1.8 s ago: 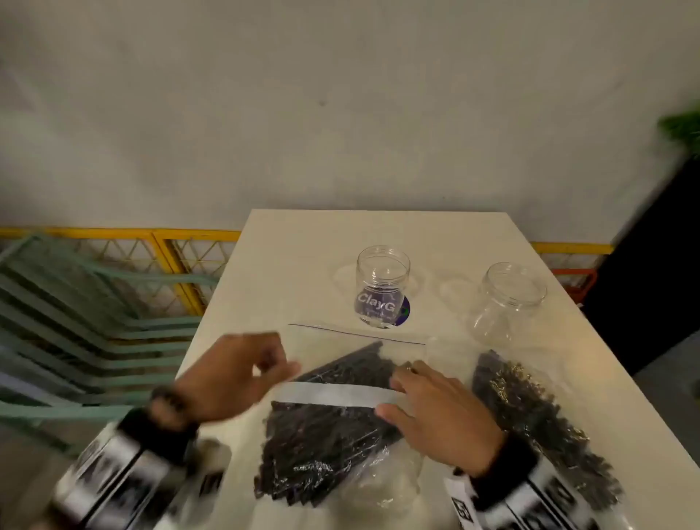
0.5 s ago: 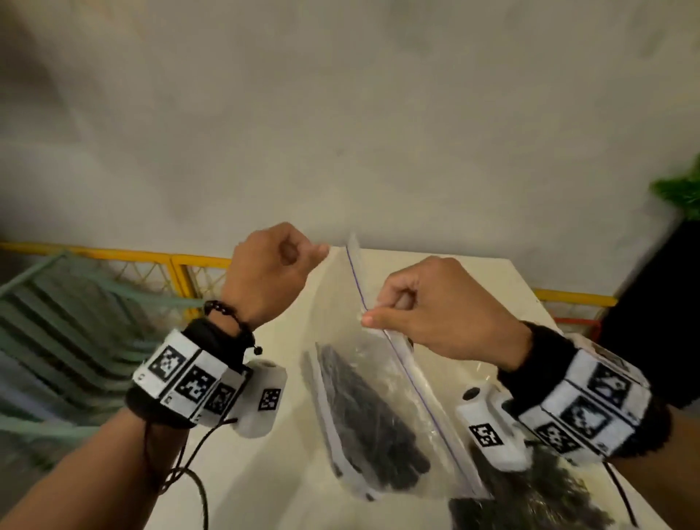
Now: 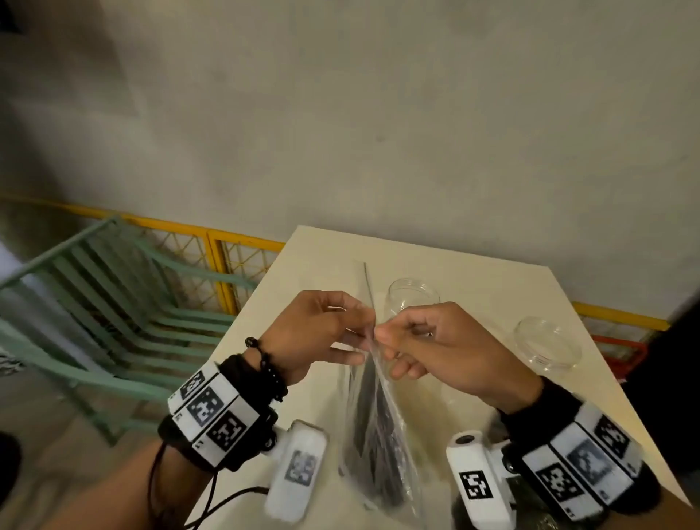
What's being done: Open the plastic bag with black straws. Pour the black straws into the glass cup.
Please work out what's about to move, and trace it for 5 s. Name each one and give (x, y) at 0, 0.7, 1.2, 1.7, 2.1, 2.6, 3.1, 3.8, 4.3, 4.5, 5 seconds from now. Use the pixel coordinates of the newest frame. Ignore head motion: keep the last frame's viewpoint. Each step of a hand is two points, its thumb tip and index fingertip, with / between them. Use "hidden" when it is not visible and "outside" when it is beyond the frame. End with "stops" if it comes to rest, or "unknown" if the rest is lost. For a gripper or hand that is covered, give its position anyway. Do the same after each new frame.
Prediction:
clear zip bag with purple seal and white label: (377, 421) (373, 413) (389, 423) (386, 403) (397, 380) (385, 385) (395, 367) (441, 293) (423, 294) (390, 301) (384, 303)
bunch of thick black straws: (374, 443) (362, 433) (371, 449) (377, 430) (411, 409) (374, 417) (397, 403) (433, 323) (429, 332) (404, 336) (386, 329)
left hand: (373, 314)/(372, 322) (386, 330)/(385, 341) (382, 306)/(378, 330) (358, 323)/(341, 318) (389, 399)/(371, 382) (366, 317)/(357, 321) (379, 355)/(371, 347) (504, 166)/(499, 184) (313, 233)/(293, 208) (379, 382)/(377, 297) (405, 374)/(385, 309)
right hand: (376, 330)/(377, 343) (377, 341)/(386, 367) (403, 315)/(399, 353) (406, 364)/(406, 352) (441, 316)/(430, 309) (439, 404)/(417, 399) (450, 333)/(447, 342) (387, 412)/(401, 318) (458, 351)/(457, 303) (444, 332)/(417, 305) (449, 303)/(441, 290)

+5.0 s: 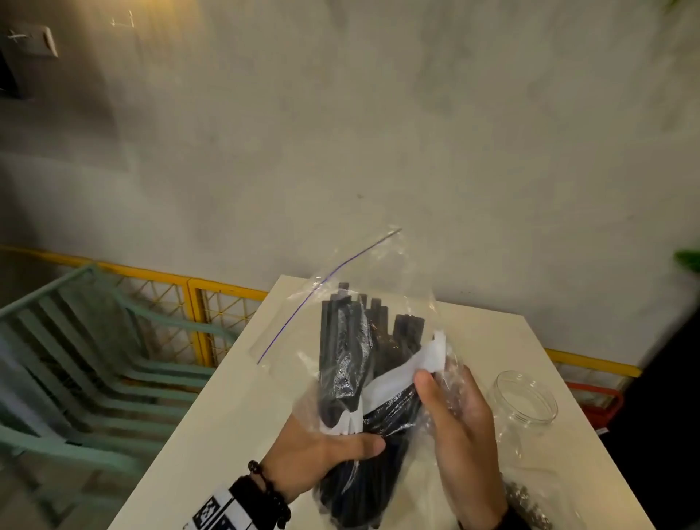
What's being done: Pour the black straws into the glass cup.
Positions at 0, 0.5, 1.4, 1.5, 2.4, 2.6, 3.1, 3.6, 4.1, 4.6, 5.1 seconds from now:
clear zip bag with purple seal and white label: (361, 372) (358, 384) (365, 421) (373, 430) (416, 416) (421, 421) (463, 432) (456, 433) (479, 465) (473, 474) (461, 508)
bunch of thick black straws: (363, 399) (355, 408) (356, 394) (367, 393) (418, 401) (426, 403) (475, 397) (463, 400) (485, 416) (462, 432) (432, 455)
clear glass jar cup: (391, 370) (391, 370) (391, 370) (391, 370) (391, 370) (391, 370) (391, 370) (391, 370) (391, 370) (400, 376) (387, 388)
left hand: (383, 448)/(362, 377) (379, 458)/(362, 391) (370, 482)/(376, 411) (387, 502)/(365, 395) (393, 377)/(408, 381) (397, 389)/(404, 357) (439, 453)/(453, 463) (437, 428)/(440, 432) (377, 386)/(356, 354) (395, 416)/(399, 343) (350, 429)/(392, 362)
right hand: (423, 373)/(416, 359) (410, 401)/(410, 428) (441, 409)/(438, 367) (410, 443)/(428, 345) (385, 449)/(397, 388) (397, 435)/(410, 382) (437, 417)/(422, 395) (438, 430)/(425, 402) (457, 453)/(460, 437) (457, 465)/(463, 415) (440, 520)/(447, 506)

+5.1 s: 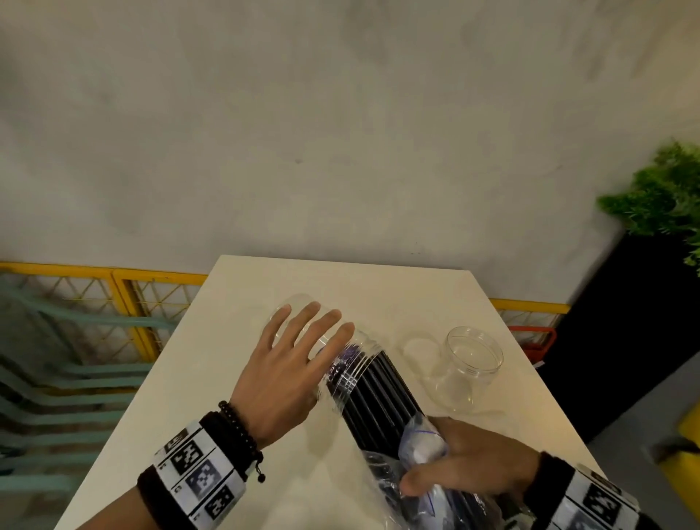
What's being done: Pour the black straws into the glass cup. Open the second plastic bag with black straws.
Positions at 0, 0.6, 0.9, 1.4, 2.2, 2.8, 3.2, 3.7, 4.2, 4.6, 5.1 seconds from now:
clear zip bag with purple seal and white label: (418, 470) (399, 408) (359, 403) (333, 376) (455, 467) (325, 498) (276, 426) (287, 424) stops
bunch of thick black straws: (388, 421) (362, 400) (377, 385) (351, 369) (354, 326) (360, 325) stops
clear glass jar cup: (337, 361) (353, 401) (339, 417) (321, 412) (349, 359) stops
clear zip bag with white slider: (499, 461) (499, 461) (499, 461) (499, 461) (499, 461) (499, 461) outside outside (491, 521) (614, 496) (600, 475)
bunch of thin black straws: (493, 471) (493, 471) (493, 471) (493, 471) (493, 471) (493, 471) outside outside outside (639, 529) outside
left hand: (304, 407)/(342, 332) (360, 459)/(349, 374) (385, 445)/(359, 377) (368, 443)/(345, 377) (362, 375)/(340, 356) (318, 418)/(311, 428) (262, 365)/(248, 378) (304, 391)/(285, 399) (400, 453)/(385, 445) (408, 388)/(406, 408) (446, 370)/(429, 375)
right hand: (397, 486)/(404, 471) (419, 413)/(391, 348) (344, 352)/(316, 283) (361, 305)/(360, 306) (499, 429)/(494, 441) (344, 435)/(345, 413) (495, 523)/(504, 510) (522, 501)/(521, 508) (492, 448)/(494, 430) (590, 427)/(587, 407) (652, 453)/(655, 412)

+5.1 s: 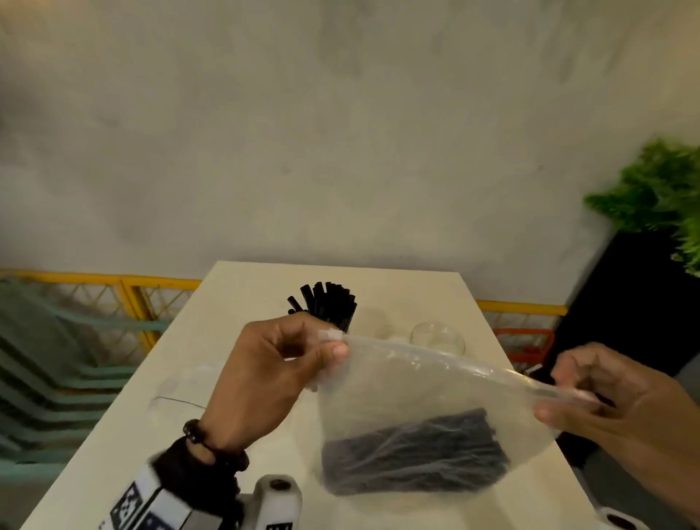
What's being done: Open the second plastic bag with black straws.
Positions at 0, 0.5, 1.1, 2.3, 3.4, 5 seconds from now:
clear zip bag with white slider: (421, 415) (375, 437) (342, 421) (409, 425) (444, 334) (297, 365)
bunch of thin black straws: (416, 457) (351, 474) (318, 458) (398, 461) (428, 383) (318, 370)
left hand: (351, 345)/(340, 351) (355, 360)/(358, 363) (311, 334)/(311, 340) (380, 439)/(360, 430) (474, 183)/(476, 203) (378, 432)/(379, 421)
right hand: (530, 418)/(543, 383) (461, 361)/(469, 359) (447, 393)/(456, 404) (476, 339)/(477, 349) (400, 266)/(385, 243) (354, 431)/(356, 354)

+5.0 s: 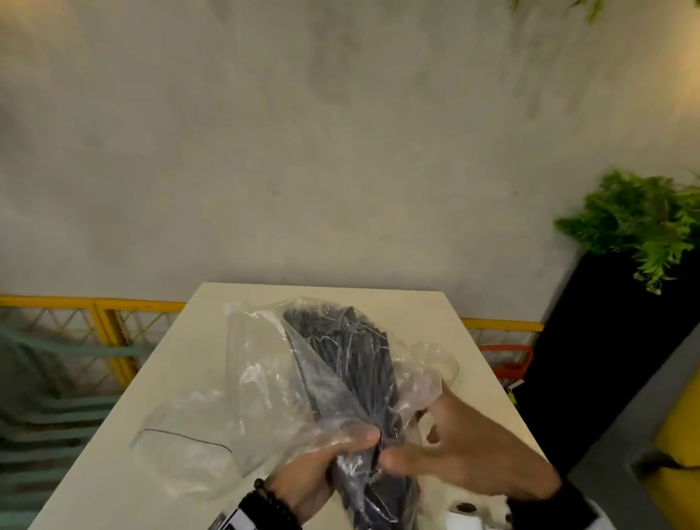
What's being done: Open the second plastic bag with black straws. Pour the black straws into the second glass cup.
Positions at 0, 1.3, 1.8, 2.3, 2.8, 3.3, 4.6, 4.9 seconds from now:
clear zip bag with white slider: (328, 393) (314, 405) (317, 419) (326, 442) (339, 438) (415, 435) (538, 489) (555, 485)
bunch of thin black straws: (355, 399) (331, 415) (317, 408) (329, 414) (346, 396) (414, 412) (526, 445) (532, 442)
left hand: (392, 457)/(387, 445) (241, 381)/(262, 338) (269, 375)/(306, 336) (327, 510)/(351, 462) (359, 461)/(377, 424) (402, 431)/(403, 431) (453, 421)/(455, 407) (463, 409)/(406, 352)
right hand: (371, 457)/(366, 379) (390, 422)/(386, 377) (362, 472)/(366, 469) (414, 391)/(414, 390) (390, 419)/(386, 380) (391, 464)/(407, 412) (506, 470)/(520, 435) (523, 488)/(526, 445)

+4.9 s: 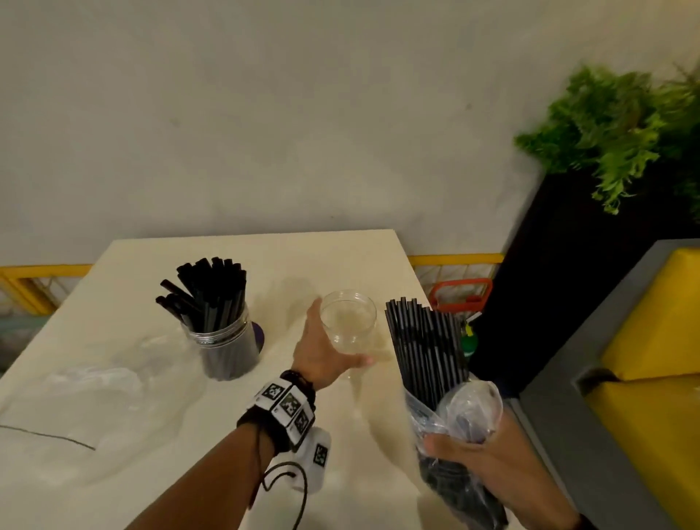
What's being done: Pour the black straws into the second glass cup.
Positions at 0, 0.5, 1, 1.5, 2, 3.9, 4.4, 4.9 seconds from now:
clear zip bag with white slider: (459, 437) (435, 456) (381, 467) (382, 455) (374, 455) (409, 470) hidden hidden
bunch of thin black straws: (441, 393) (401, 407) (351, 415) (338, 415) (330, 418) (283, 309) (301, 321) (291, 306)
clear glass jar cup: (348, 330) (338, 321) (284, 342) (279, 363) (268, 362) (258, 363) (285, 367) (295, 349)
left hand: (376, 361)/(324, 303) (343, 375)/(343, 295) (288, 399)/(311, 318) (282, 432)/(302, 340) (265, 427)/(312, 346) (286, 372)/(253, 289) (313, 374)/(282, 309) (321, 352)/(280, 308)
right hand: (420, 446)/(439, 394) (389, 493)/(427, 390) (338, 511)/(380, 404) (353, 501)/(373, 394) (343, 503)/(357, 417) outside (323, 396)/(356, 358) (282, 282)/(292, 264)

